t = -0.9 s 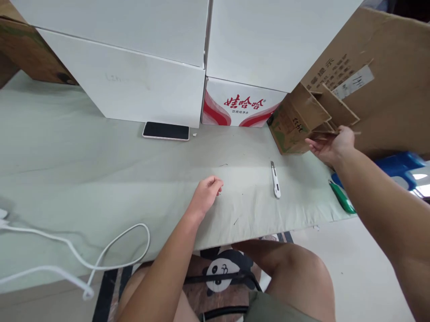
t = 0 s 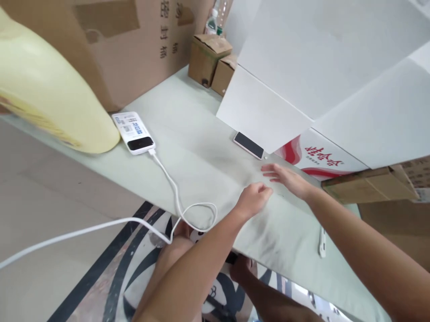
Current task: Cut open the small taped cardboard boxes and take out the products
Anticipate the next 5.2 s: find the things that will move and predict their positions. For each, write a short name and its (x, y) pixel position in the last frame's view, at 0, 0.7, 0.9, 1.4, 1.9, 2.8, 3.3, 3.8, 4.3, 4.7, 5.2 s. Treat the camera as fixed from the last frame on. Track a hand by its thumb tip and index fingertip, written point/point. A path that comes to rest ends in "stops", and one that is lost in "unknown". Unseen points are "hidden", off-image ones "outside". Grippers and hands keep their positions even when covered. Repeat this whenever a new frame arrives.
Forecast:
small plain taped cardboard box: (225, 75) (225, 75) (225, 75) (225, 75) (225, 75) (225, 75) (225, 75) (225, 75) (225, 75) (225, 75) (209, 84)
left hand: (268, 188)/(270, 195) (214, 159)/(233, 158) (218, 163)/(236, 163) (233, 164)/(241, 172) (244, 174)/(242, 180) (259, 180)/(246, 174) (252, 180)/(239, 177) (257, 178)/(242, 178) (250, 177)/(242, 180) (225, 172)/(226, 177) (205, 157)/(205, 163)
right hand: (271, 164)/(261, 169) (222, 184)/(213, 169) (234, 198)/(227, 180) (235, 206)/(232, 192) (235, 206)/(232, 193) (232, 207)/(230, 192) (233, 205)/(232, 190) (233, 206)/(232, 190) (232, 206)/(232, 192) (240, 188)/(236, 184) (207, 103)/(209, 88)

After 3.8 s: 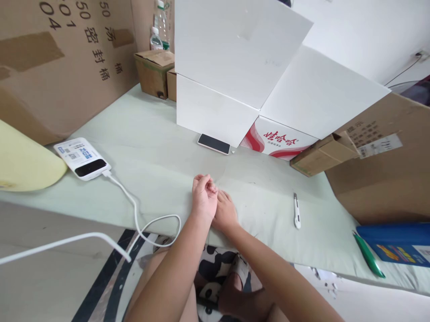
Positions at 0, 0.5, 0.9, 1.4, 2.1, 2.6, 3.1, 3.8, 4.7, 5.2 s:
small plain taped cardboard box: (172, 84) (172, 84) (172, 84) (157, 98) (152, 105) (164, 161) (202, 159) (280, 195) (295, 216) (292, 219)
left hand: (212, 175)/(202, 178) (208, 175)/(202, 180) (185, 177)/(185, 181) (165, 167)/(165, 173) (165, 166)/(166, 173) (155, 160)/(133, 154) (181, 156)/(177, 147) (280, 218)/(266, 205) (252, 191)/(236, 184) (253, 208)/(249, 178)
right hand: (207, 207)/(204, 192) (206, 208)/(205, 194) (209, 188)/(206, 186) (161, 116)/(159, 102) (155, 118)/(154, 105) (266, 200)/(271, 189) (250, 212)/(249, 199) (295, 212)/(275, 200) (299, 233)/(300, 203) (293, 224)/(301, 202)

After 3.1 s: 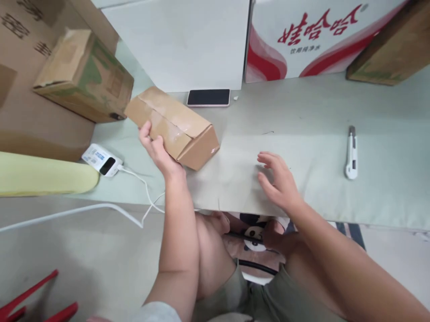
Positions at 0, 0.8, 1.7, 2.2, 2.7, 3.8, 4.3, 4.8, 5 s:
small plain taped cardboard box: (175, 128) (375, 160) hidden hidden hidden hidden hidden hidden hidden
white utility knife: (352, 153) (352, 153) (352, 153) (352, 153) (352, 153) outside outside outside outside
left hand: (153, 132)/(149, 123) (290, 184)/(273, 166) (241, 154)/(223, 148) (243, 178)/(238, 135) (246, 180)/(245, 144) (287, 209)/(287, 166) (300, 213)/(298, 170) (298, 210)/(296, 169) (297, 210)/(296, 168)
right hand: (260, 174)/(257, 159) (324, 168)/(295, 152) (327, 201)/(342, 150) (323, 185)/(343, 148) (353, 165)/(350, 148) unknown

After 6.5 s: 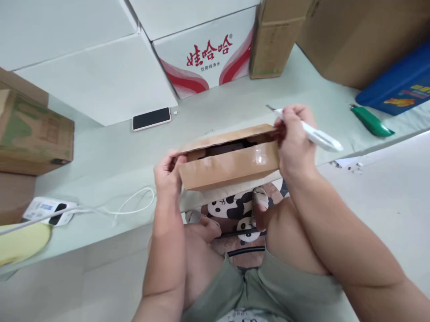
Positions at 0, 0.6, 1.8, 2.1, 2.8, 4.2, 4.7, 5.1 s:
small plain taped cardboard box: (230, 157) (221, 157) (227, 164) (230, 162) (231, 158) (206, 139) stops
white utility knife: (310, 132) (267, 132) hidden hidden hidden (266, 148) stops
pink product box: hidden (218, 164) (223, 168) (221, 168) (215, 170) outside (263, 130) outside
left hand: (187, 157)/(185, 160) (194, 193)/(193, 172) (205, 195)/(195, 181) (204, 197)/(197, 180) (200, 191)/(188, 178) unknown
right hand: (284, 112)/(282, 118) (269, 143)/(261, 132) (228, 171)/(240, 173) unknown

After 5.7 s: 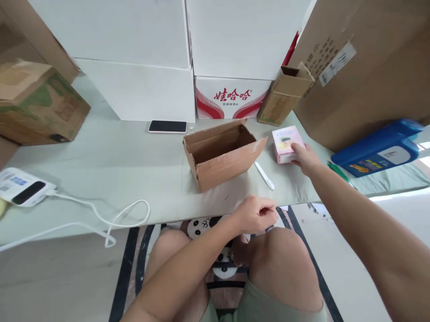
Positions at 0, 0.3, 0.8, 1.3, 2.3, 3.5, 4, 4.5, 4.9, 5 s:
small plain taped cardboard box: (223, 155) (223, 155) (223, 155) (223, 155) (261, 125) (289, 104) (291, 107) stops
taped cardboard box with green print: (42, 103) (42, 103) (42, 103) (42, 103) (42, 103) (42, 103) (42, 103) (42, 103) outside outside
pink product box: (288, 144) (278, 132) (274, 115) hidden hidden hidden hidden hidden hidden hidden
left hand: (277, 217)/(264, 219) (260, 224)/(247, 217) (246, 215)/(229, 205) unknown
right hand: (290, 145)/(293, 145) (285, 130)/(284, 139) (277, 110)/(279, 115) unknown

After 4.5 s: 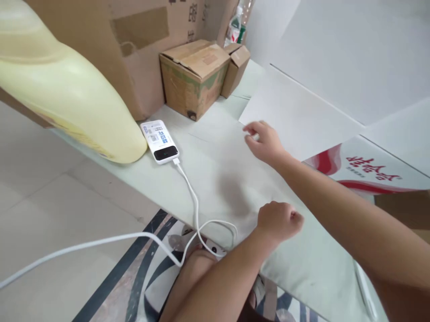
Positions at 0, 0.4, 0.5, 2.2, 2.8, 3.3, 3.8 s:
taped cardboard box with green print: (193, 78) (195, 84) (194, 84) (267, 215) (294, 239) (352, 277) (370, 284)
white utility knife: (365, 292) hidden hidden hidden outside outside outside
left hand: (294, 220)/(287, 224) (287, 214)/(278, 216) (287, 212)/(277, 215) (366, 220)/(347, 212) (375, 290)/(356, 231) (386, 290)/(389, 262) (392, 293)/(392, 273)
right hand: (246, 137)/(242, 132) (183, 77)/(184, 70) (182, 70)/(186, 71) (393, 285)/(371, 279) outside unknown

